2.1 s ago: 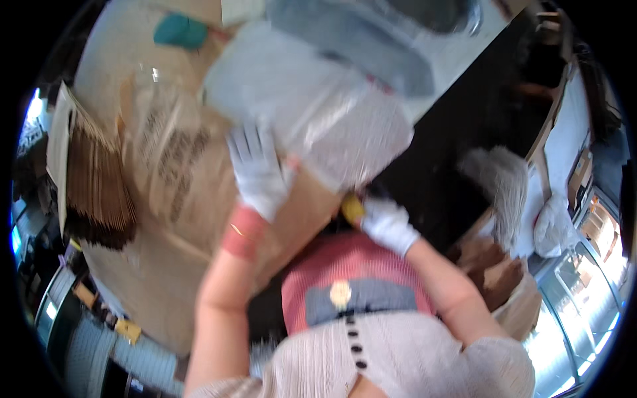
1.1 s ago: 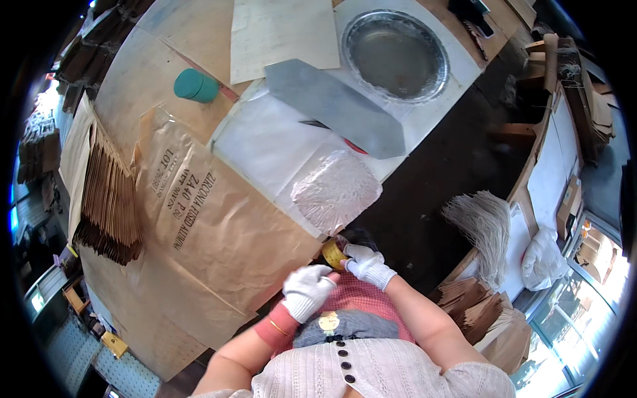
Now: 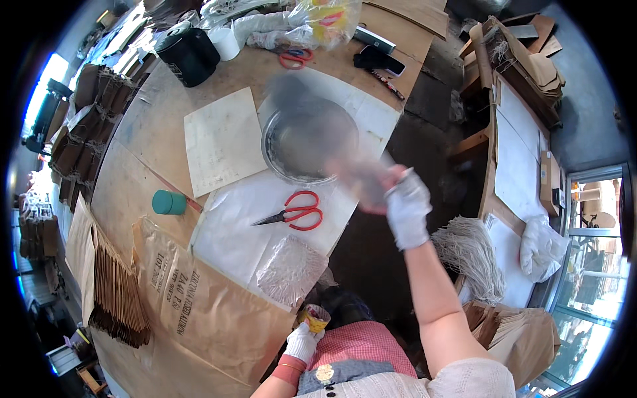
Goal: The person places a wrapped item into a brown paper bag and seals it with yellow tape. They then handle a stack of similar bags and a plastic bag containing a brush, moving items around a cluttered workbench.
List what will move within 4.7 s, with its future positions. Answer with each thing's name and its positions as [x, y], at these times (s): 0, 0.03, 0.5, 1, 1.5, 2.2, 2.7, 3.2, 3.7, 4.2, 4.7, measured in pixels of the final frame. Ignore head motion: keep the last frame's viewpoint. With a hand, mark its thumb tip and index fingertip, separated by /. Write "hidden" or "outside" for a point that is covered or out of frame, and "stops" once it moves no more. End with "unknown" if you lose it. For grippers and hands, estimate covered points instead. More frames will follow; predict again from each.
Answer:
yellow tape roll: [316, 319] [317, 319] [320, 319] [325, 317] [326, 312] [339, 314] [340, 315] [338, 315] [338, 313] [342, 310] [337, 314]
flat grey plate with angled corners: [328, 139] [383, 119] [380, 131] stops
red-handled scissors with black blades: [292, 214] [292, 214] [292, 214] [314, 214] [359, 304] [349, 302] [344, 301] [342, 302] [341, 301] [364, 304] [344, 205]
left hand: [308, 321]/[315, 319] [309, 322]/[316, 320] [310, 322]/[320, 322] [329, 329]/[328, 330] [327, 320]/[332, 316] [330, 317]/[334, 316] [331, 316]/[333, 314] [329, 314]/[332, 313] [328, 311]/[331, 311] [337, 309]/[338, 308] [332, 315]/[336, 316]
right hand: [390, 176]/[388, 170] [406, 162]/[406, 156] [356, 186]/[353, 183] [324, 218]/[327, 208] [354, 310]/[361, 285] [351, 308]/[350, 283] [351, 304]/[348, 284] [348, 303]/[344, 285] [348, 307]/[347, 284] [365, 306]/[371, 286] [354, 214]/[363, 199]

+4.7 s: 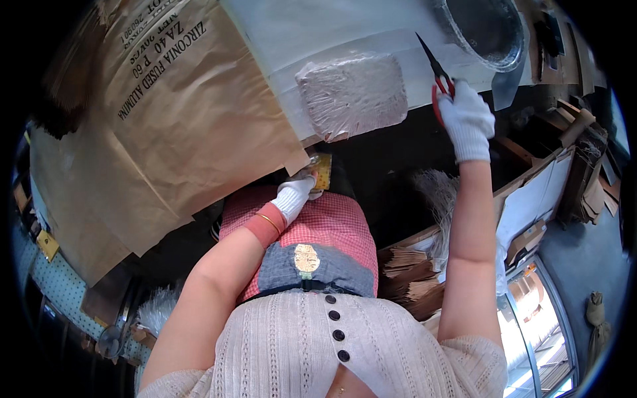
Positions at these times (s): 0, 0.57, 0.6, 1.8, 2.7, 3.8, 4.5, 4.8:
yellow tape roll: [318, 172] [315, 185] [314, 186] [278, 197] [174, 198] [109, 169] [96, 237] [96, 256]
red-handled scissors with black blades: [439, 78] [428, 60] stops
left hand: [314, 171]/[314, 173] [311, 185]/[313, 187] [310, 187]/[311, 188] [276, 211]/[271, 210] [172, 220]/[175, 227] [112, 185]/[124, 191] [98, 249]/[108, 245] [103, 270]/[106, 264]
right hand: [440, 94]/[458, 92] [328, 186]/[332, 186] [321, 186]/[324, 185] [266, 164]/[259, 121] outside [120, 173]/[100, 152] [108, 241]/[94, 230] [104, 274]/[87, 270]

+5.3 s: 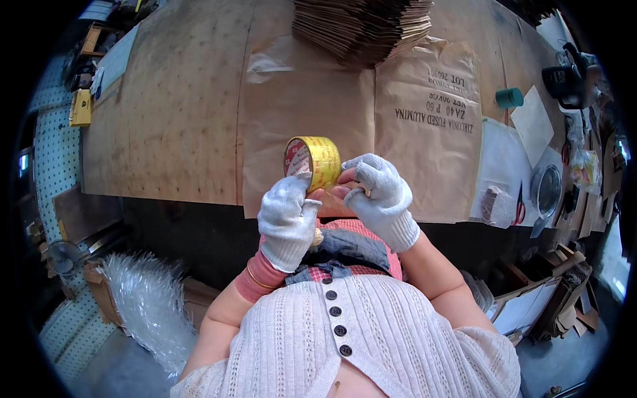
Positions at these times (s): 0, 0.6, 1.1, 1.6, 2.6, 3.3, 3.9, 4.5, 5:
yellow tape roll: [313, 164] [287, 189] [224, 219] [220, 212] [250, 98] [252, 111] [252, 112] [253, 112] [251, 125]
left hand: [311, 198]/[306, 179] [287, 203]/[282, 203] [220, 230]/[211, 203] [214, 207]/[215, 204] [260, 40]/[260, 41] [266, 37]/[263, 36] [263, 39]/[261, 35] [264, 42]/[265, 18] [270, 66]/[276, 41]
right hand: [341, 190]/[347, 182] [304, 200]/[302, 194] [236, 237]/[230, 232] [233, 220]/[234, 191] [244, 103]/[258, 106] [245, 111]/[257, 122] [247, 110]/[259, 116] [247, 110]/[257, 114] [243, 128]/[257, 133]

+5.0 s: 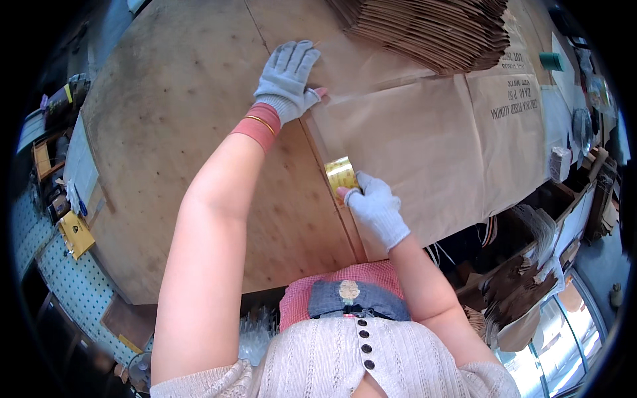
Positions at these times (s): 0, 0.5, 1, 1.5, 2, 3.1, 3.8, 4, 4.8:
yellow tape roll: [341, 178] [375, 261] [377, 282] [383, 289] [373, 267] [364, 261] [368, 258] stops
red-handled scissors with black blades: [571, 157] [571, 157] [571, 157] [571, 157] [571, 157] [571, 157] [571, 157] [571, 157] [580, 172]
left hand: [320, 88]/[318, 50] [317, 86]/[320, 47] [301, 66]/[308, 38] [303, 58]/[302, 27] [296, 54]/[293, 23] [349, 245]/[372, 230] [333, 251]/[352, 231] [330, 256]/[346, 238] [355, 257]/[365, 243]
right hand: [339, 190]/[349, 183] [369, 268]/[377, 258] [368, 292]/[376, 287] [376, 297]/[383, 293] [366, 271]/[369, 268] [354, 257]/[351, 241] [554, 187]/[551, 185] [566, 160]/[564, 158] [577, 176]/[581, 173]

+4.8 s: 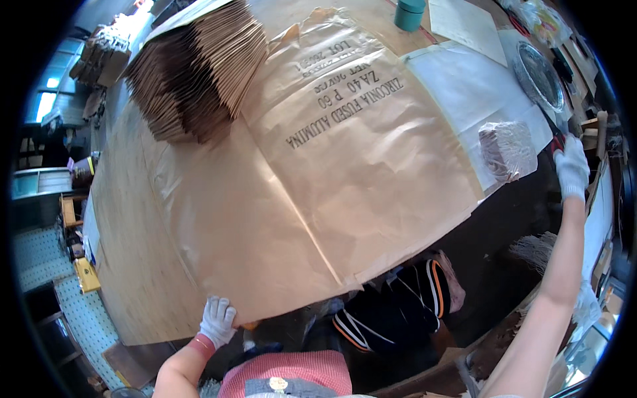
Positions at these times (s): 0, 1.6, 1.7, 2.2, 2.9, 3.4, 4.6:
yellow tape roll: [250, 324] [281, 315] [282, 315] [284, 320] [290, 323] [285, 327] [283, 340]
red-handled scissors with black blades: [556, 137] [293, 338] [293, 338] [285, 336] [276, 338] [279, 337] [241, 311]
left hand: [236, 324]/[233, 311] [276, 313]/[275, 300] [277, 314]/[275, 300] [277, 317]/[276, 305] [279, 315]/[280, 308] [275, 321]/[276, 315] [274, 334]/[276, 333]
right hand: [561, 151]/[567, 141] [297, 339]/[309, 317] [296, 339]/[308, 318] [288, 337]/[301, 317] [279, 341]/[296, 323] [283, 340]/[299, 325] [251, 305]/[236, 300]

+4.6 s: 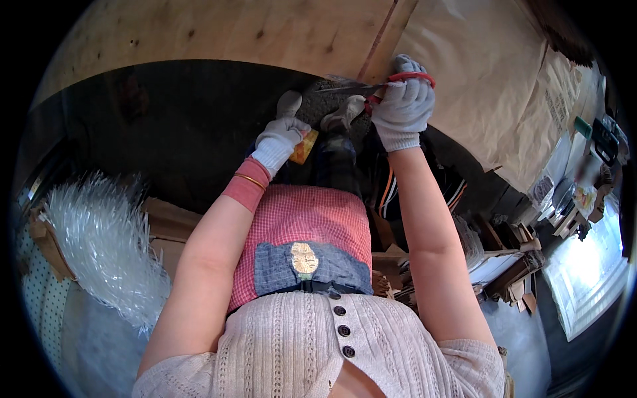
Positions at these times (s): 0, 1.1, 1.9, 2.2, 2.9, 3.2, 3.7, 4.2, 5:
yellow tape roll: [304, 145] [293, 156] [284, 156] [273, 154] [385, 150] [397, 142] [427, 126] [433, 84] [571, 179]
red-handled scissors with black blades: [383, 87] [410, 138] [404, 120] [409, 123] [467, 154] [463, 156] [461, 174] [510, 220] [561, 206]
left hand: [306, 131]/[304, 131] [289, 141]/[292, 141] [280, 145]/[283, 144] [274, 143]/[275, 142] [389, 144]/[388, 142] [400, 136]/[400, 134] [427, 122]/[427, 122] [442, 72]/[442, 74] [573, 179]/[571, 177]
right hand: [382, 88]/[391, 70] [410, 123]/[404, 113] [404, 101]/[404, 87] [405, 109]/[409, 98] [473, 149]/[470, 144] [468, 149]/[463, 145] [464, 166]/[461, 163] [512, 227]/[506, 227] [564, 202]/[571, 199]

